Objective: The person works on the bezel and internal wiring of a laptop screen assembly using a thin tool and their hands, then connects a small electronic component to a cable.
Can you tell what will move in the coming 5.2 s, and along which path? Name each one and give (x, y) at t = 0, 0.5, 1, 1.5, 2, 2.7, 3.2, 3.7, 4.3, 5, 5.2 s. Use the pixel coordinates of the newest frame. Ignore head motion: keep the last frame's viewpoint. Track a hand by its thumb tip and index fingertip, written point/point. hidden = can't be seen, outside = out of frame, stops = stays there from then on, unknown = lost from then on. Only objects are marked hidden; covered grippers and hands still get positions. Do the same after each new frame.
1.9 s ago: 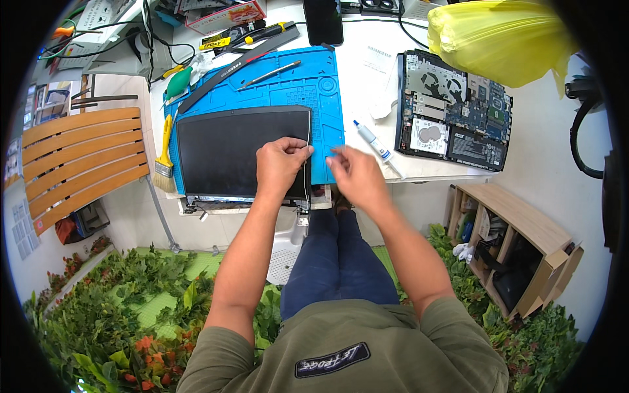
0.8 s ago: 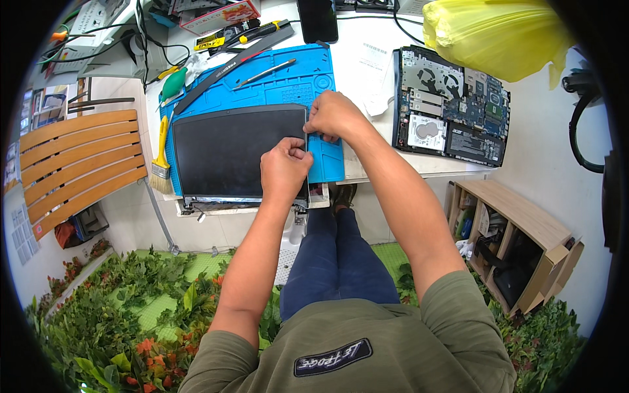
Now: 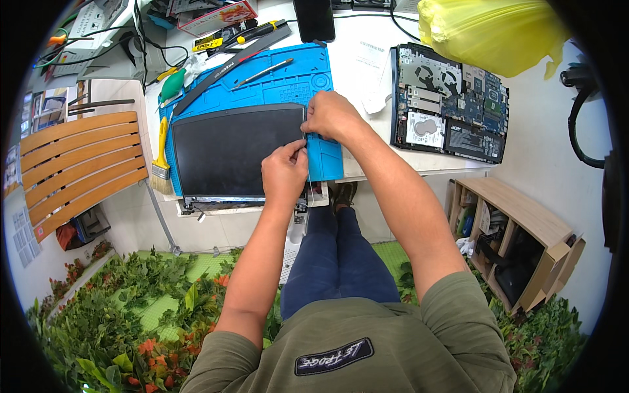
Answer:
thin white antenna cable: (306, 150) (307, 151) (307, 153) (307, 152) (306, 153) (305, 156) (305, 158) (305, 160) (306, 164) (305, 168) (304, 169)
left hand: (303, 150)/(302, 142) (304, 148)/(301, 141) (304, 149)/(301, 143) (304, 156)/(302, 149) (304, 163)/(303, 156) (303, 163)/(299, 156) (305, 166)/(300, 158) (304, 167)/(300, 162) (304, 175)/(301, 170) (304, 178)/(300, 174) (304, 182)/(301, 175)
right hand: (307, 130)/(317, 124) (311, 129)/(316, 124) (306, 132)/(314, 139) (307, 137)/(314, 136) (306, 138)/(314, 136) (309, 147)/(315, 137) (308, 150)/(315, 136) (310, 155)/(314, 136) (310, 157)/(314, 132) (309, 165)/(314, 132) (308, 168)/(313, 132)

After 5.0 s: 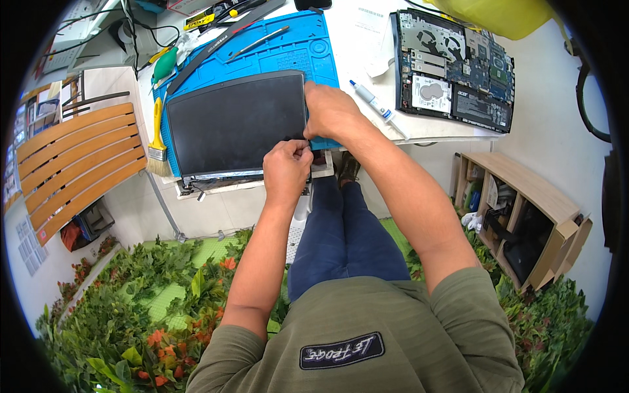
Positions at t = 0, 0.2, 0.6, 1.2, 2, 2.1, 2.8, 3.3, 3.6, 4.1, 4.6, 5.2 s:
left hand: (307, 148)/(303, 144) (307, 152)/(303, 145) (306, 155)/(302, 148) (305, 159)/(303, 153) (306, 160)/(302, 158) (306, 161)/(302, 158) (305, 165)/(301, 164) (306, 168)/(300, 165) (306, 172)/(303, 169) stops
right hand: (312, 134)/(315, 100) (310, 137)/(314, 100) (310, 138)/(313, 101) (311, 141)/(312, 104) (312, 140)/(312, 104) (312, 140)/(312, 104) (313, 135)/(311, 106) (312, 138)/(311, 108) (314, 144)/(312, 108) (313, 143)/(321, 134) (310, 153)/(324, 148) (312, 154)/(323, 148)

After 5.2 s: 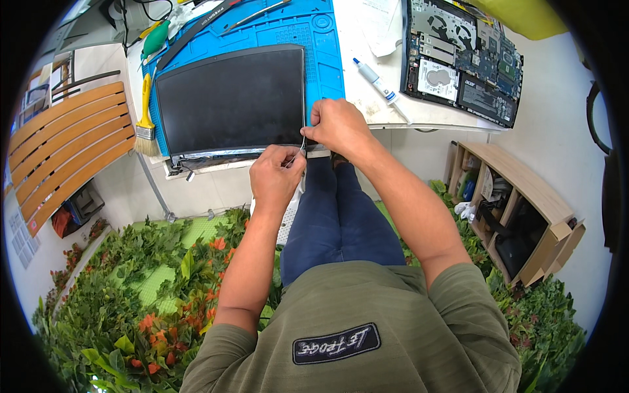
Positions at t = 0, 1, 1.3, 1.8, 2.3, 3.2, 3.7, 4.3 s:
left hand: (299, 152)/(295, 151) (303, 151)/(299, 150) (302, 151)/(297, 152) (295, 154)/(292, 149) (292, 152)/(291, 146) (285, 155)/(296, 148) stops
right hand: (308, 133)/(320, 127) (306, 138)/(318, 125) (307, 140)/(317, 124) (308, 142)/(316, 123) (308, 144)/(315, 123) (304, 147)/(305, 145) stops

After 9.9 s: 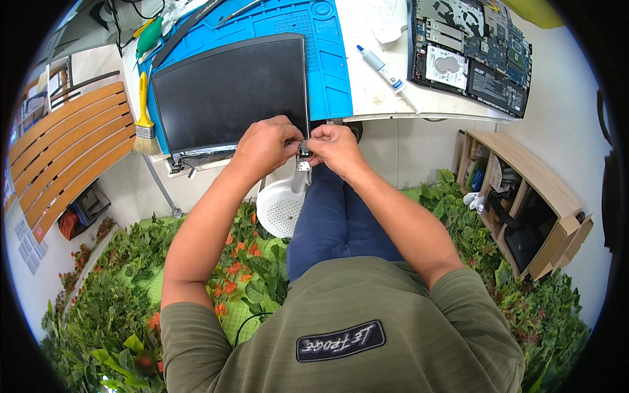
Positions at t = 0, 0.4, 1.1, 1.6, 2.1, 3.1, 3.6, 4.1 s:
thin white antenna cable: (308, 107) (309, 107) (309, 108) (307, 107) (307, 107) (305, 101) (301, 100) (293, 99)
left hand: (294, 143)/(297, 138) (290, 147)/(295, 141) (296, 145)/(293, 141) (296, 146)/(295, 142) (292, 145)/(294, 140) (294, 131)/(306, 119) (300, 108)/(294, 108) (296, 103)/(290, 104)
right hand: (304, 142)/(306, 143) (305, 142)/(306, 142) (305, 143)/(306, 143) (307, 144)/(306, 144) (307, 139)/(305, 142) (305, 135)/(305, 143) (302, 132)/(303, 140) (297, 131)/(296, 140)

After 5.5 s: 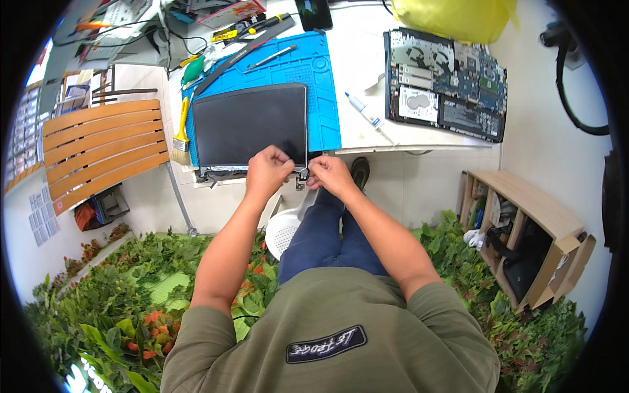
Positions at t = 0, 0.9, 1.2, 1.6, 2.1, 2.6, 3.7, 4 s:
thin white antenna cable: (307, 138) (328, 134) (328, 134) hidden hidden hidden hidden hidden
left hand: (290, 164)/(285, 165) (214, 169)/(214, 163) (203, 141)/(200, 131) (209, 139)/(206, 131) (215, 142)/(210, 134) (218, 146)/(214, 137) (146, 58)/(151, 52) (143, 44)/(147, 39)
right hand: (311, 164)/(307, 167) (337, 123)/(337, 126) (329, 139)/(331, 140) (330, 154)/(330, 155) (329, 152)/(332, 151) (338, 145)/(343, 152) (353, 219)/(358, 218) (354, 236)/(359, 236)

